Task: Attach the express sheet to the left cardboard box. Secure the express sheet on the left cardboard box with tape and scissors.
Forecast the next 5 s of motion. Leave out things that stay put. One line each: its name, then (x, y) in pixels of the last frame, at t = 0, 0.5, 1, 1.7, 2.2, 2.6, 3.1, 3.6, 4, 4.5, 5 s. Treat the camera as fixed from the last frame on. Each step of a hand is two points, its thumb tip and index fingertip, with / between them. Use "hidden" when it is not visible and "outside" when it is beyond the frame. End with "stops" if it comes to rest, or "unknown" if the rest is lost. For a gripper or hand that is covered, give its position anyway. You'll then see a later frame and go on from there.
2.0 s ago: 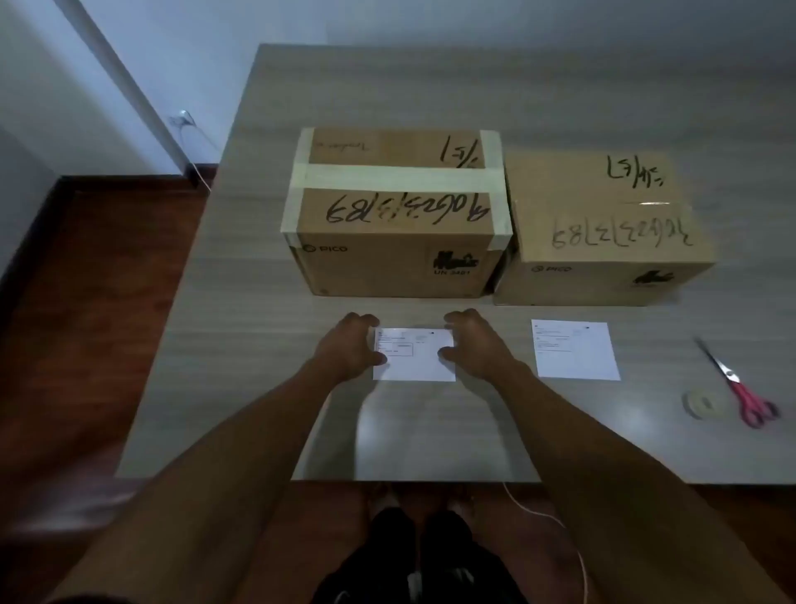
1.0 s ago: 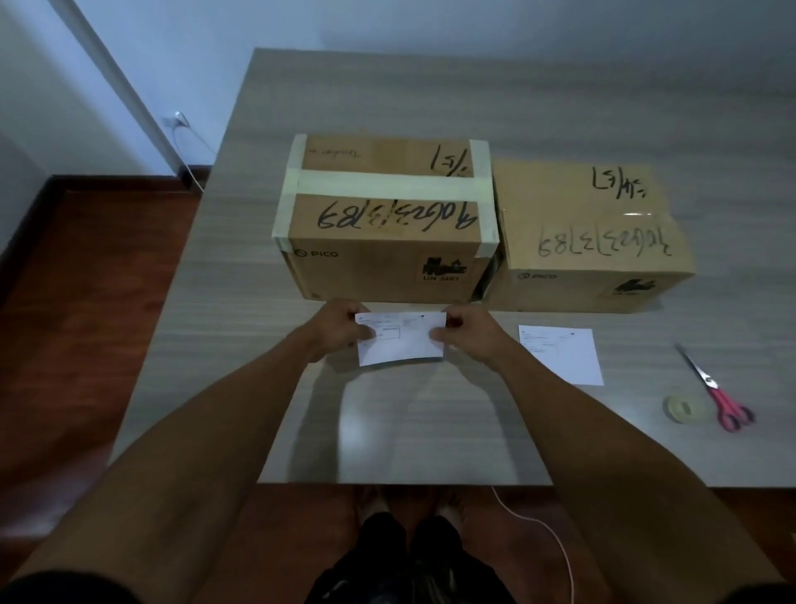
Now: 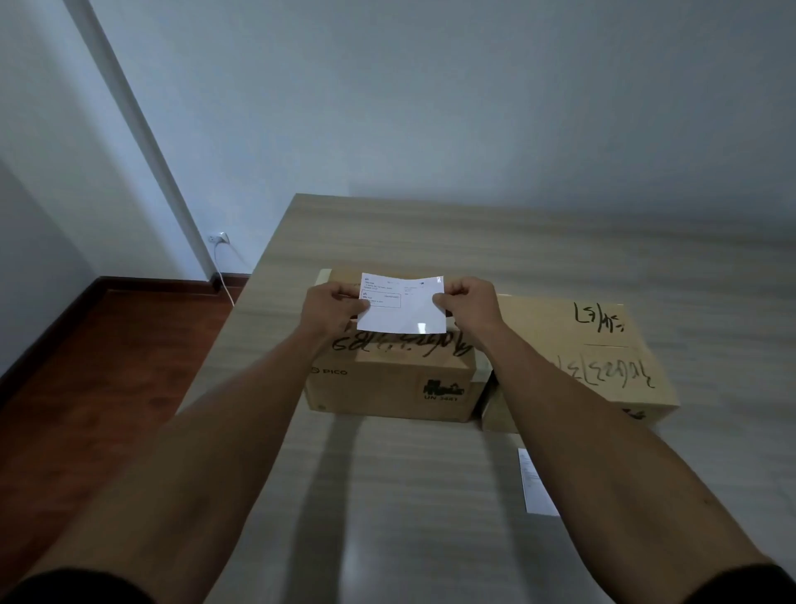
roll of clear tape: (697, 557) (697, 557) (697, 557) (697, 557) (697, 557) (704, 558) (692, 556) (582, 502) (444, 504) (371, 487) (385, 466)
pink-handled scissors: (735, 539) (735, 539) (735, 539) (735, 539) (735, 539) (744, 539) (751, 550) (670, 525) (514, 507) (430, 492) (434, 494)
left hand: (365, 309)/(359, 304) (365, 315)/(359, 302) (389, 306)/(385, 307) (604, 408)/(598, 404) (704, 513)/(691, 497) (726, 572)/(707, 544) (710, 576)/(697, 558) (614, 531)/(592, 514) (461, 515)/(446, 502) (375, 499)/(366, 488) (385, 490)/(382, 476)
right hand: (437, 303)/(444, 304) (432, 315)/(444, 315) (462, 311)/(468, 323) (678, 439)/(683, 448) (758, 525)/(756, 509) (741, 539)/(749, 554) (740, 561)/(756, 571) (660, 539)/(674, 534) (514, 526)/(522, 512) (432, 508)/(442, 499) (438, 476)/(437, 476)

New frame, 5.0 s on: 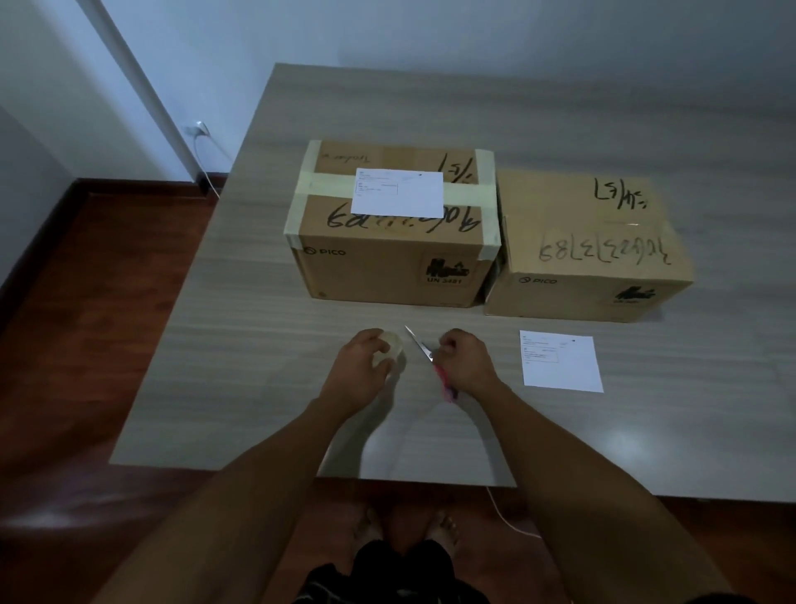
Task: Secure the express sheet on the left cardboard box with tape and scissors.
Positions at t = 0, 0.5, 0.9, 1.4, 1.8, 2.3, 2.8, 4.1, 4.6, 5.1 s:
roll of clear tape: (388, 346) (411, 282) (423, 271) (419, 303) (418, 312) (423, 317) (413, 331) (395, 315) (384, 332) (380, 344)
pink-handled scissors: (437, 366) (446, 377) (446, 377) (446, 377) (446, 377) (446, 377) (446, 377) (464, 336) (473, 342) (461, 345)
left hand: (388, 364)/(385, 353) (419, 301)/(421, 294) (436, 275)/(420, 271) (436, 295)/(419, 270) (439, 302)/(432, 281) (445, 319)/(440, 285) (429, 337)/(423, 302) (405, 318)/(408, 288) (393, 337)/(398, 295) (390, 349)/(402, 306)
right hand: (440, 353)/(439, 353) (432, 267)/(428, 270) (435, 261)/(435, 262) (430, 263)/(429, 268) (425, 271)/(424, 276) (433, 282)/(426, 292) (463, 336)/(459, 345) (480, 360)/(490, 359) (491, 369)/(487, 369) (481, 365)/(477, 366)

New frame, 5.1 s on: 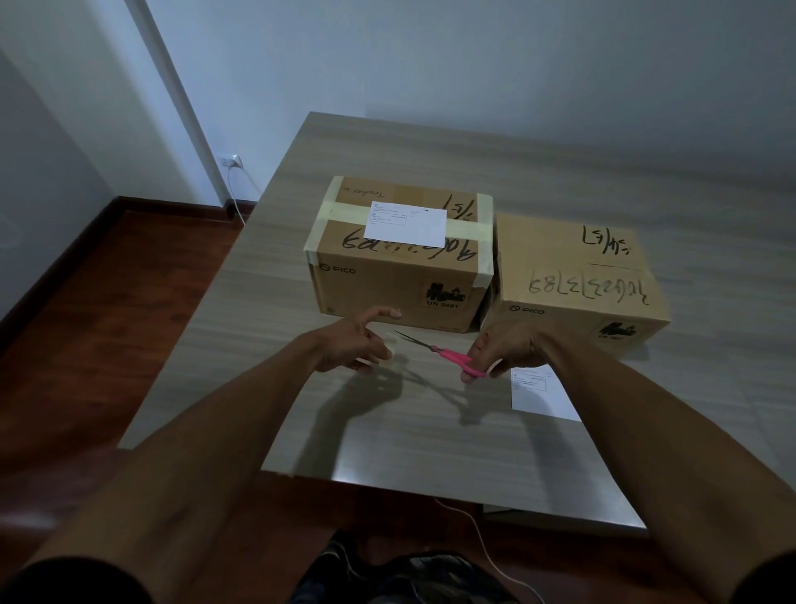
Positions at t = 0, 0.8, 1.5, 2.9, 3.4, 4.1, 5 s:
roll of clear tape: (379, 359) (388, 360) (398, 356) (381, 299) (384, 281) hidden hidden
pink-handled scissors: (450, 355) (449, 361) (445, 391) stops
left hand: (388, 358)/(401, 321) (390, 365)/(406, 321) (402, 364)/(402, 316) (388, 304)/(378, 273) (402, 254)/(384, 252) (405, 243)/(384, 223) (373, 192)/(355, 176)
right hand: (468, 378)/(465, 379) (466, 380)/(470, 380) (442, 421)/(461, 409) (423, 262)/(432, 272) (423, 255)/(426, 265) (421, 245)/(423, 254) (390, 201)/(397, 196)

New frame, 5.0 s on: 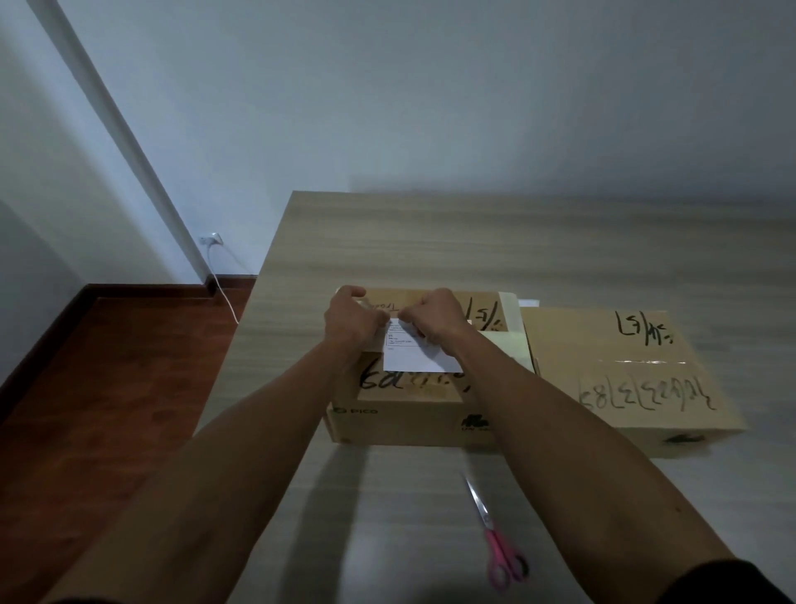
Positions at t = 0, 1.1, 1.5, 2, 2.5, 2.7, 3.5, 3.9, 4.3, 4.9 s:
roll of clear tape: hidden hidden hidden hidden (407, 327) (433, 346) (488, 379) (481, 379) (469, 369) (462, 369)
left hand: (387, 312)/(363, 293) (385, 320)/(356, 296) (383, 324)/(343, 295) (384, 319)/(340, 285) (410, 331)/(388, 291) (434, 355)/(414, 308) (511, 394)/(470, 329) (499, 395)/(457, 329) (487, 384)/(446, 321) (481, 385)/(440, 324)
right hand: (409, 321)/(419, 321) (402, 329)/(411, 325) (396, 318)/(414, 332) (421, 323)/(416, 327) (418, 315)/(409, 312) (435, 347)/(429, 335) (502, 397)/(493, 350) (492, 398)/(488, 348) (482, 388)/(480, 343) (475, 389)/(472, 343)

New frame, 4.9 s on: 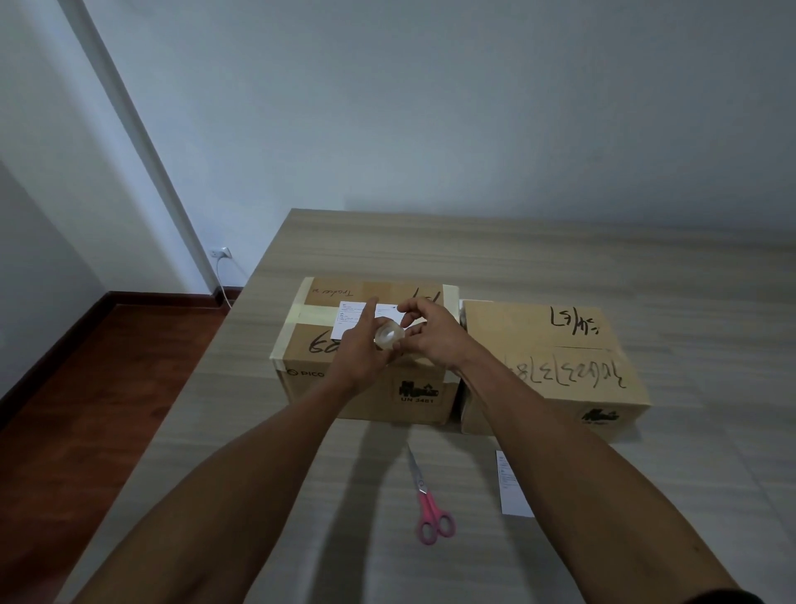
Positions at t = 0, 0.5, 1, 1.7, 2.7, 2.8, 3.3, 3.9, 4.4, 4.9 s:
roll of clear tape: (388, 334) (386, 331) (396, 336) (395, 331) (394, 329) (394, 331) (397, 341) (405, 346) (415, 359) (404, 422)
left hand: (402, 347)/(373, 297) (396, 347)/(378, 287) (410, 359)/(392, 286) (413, 348)/(386, 295) (411, 328)/(402, 322) (409, 330)/(402, 326) (406, 327)/(402, 306) (416, 336)/(414, 311) (425, 350)/(422, 320) (415, 420)/(412, 384)
right hand: (397, 349)/(399, 313) (407, 326)/(406, 327) (412, 325)/(411, 340) (408, 316)/(400, 319) (407, 295)/(404, 307) (406, 298)/(406, 311) (409, 298)/(407, 307) (411, 304)/(409, 306) (433, 302)/(428, 307) (447, 406)/(444, 416)

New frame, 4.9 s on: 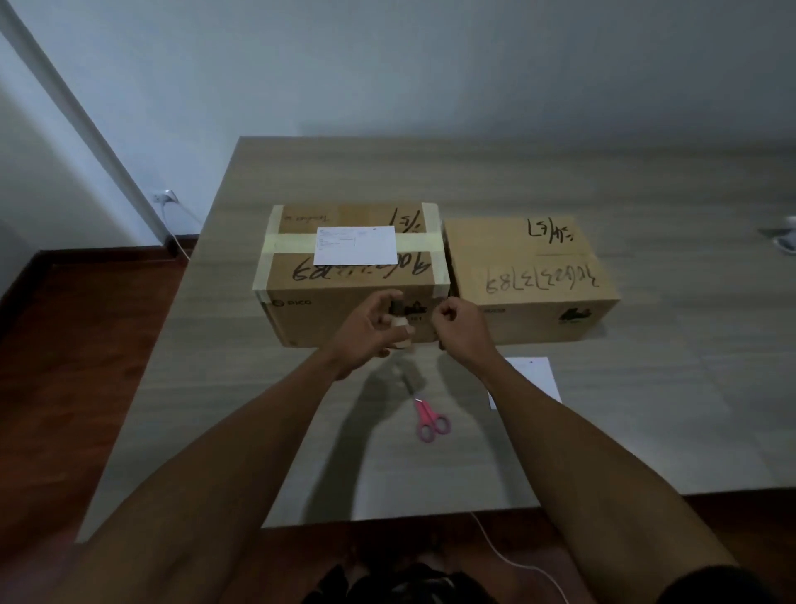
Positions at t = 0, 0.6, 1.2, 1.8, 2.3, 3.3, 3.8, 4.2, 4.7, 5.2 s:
roll of clear tape: (400, 334) (397, 382) (391, 378) (358, 308) (362, 292) (362, 300) (378, 318) (384, 325) (381, 337) (386, 371)
pink-handled scissors: (423, 410) (425, 409) (451, 379) (439, 317) (430, 237) (442, 292) (443, 305) (444, 310) (445, 345) (441, 404)
left hand: (412, 330)/(404, 297) (410, 371)/(396, 342) (406, 367)/(393, 337) (366, 311)/(362, 276) (373, 289)/(368, 255) (371, 292)/(366, 253) (384, 315)/(388, 274) (395, 326)/(400, 281) (388, 346)/(385, 287) (400, 376)/(373, 298)
right hand: (438, 316)/(437, 326) (424, 434)/(452, 417) (461, 395)/(470, 386) (453, 341)/(458, 344) (427, 265)/(426, 268) (459, 319)/(463, 316) (464, 330)/(472, 328) (467, 330)/(473, 332) (464, 367)/(469, 365) (446, 437)/(462, 421)

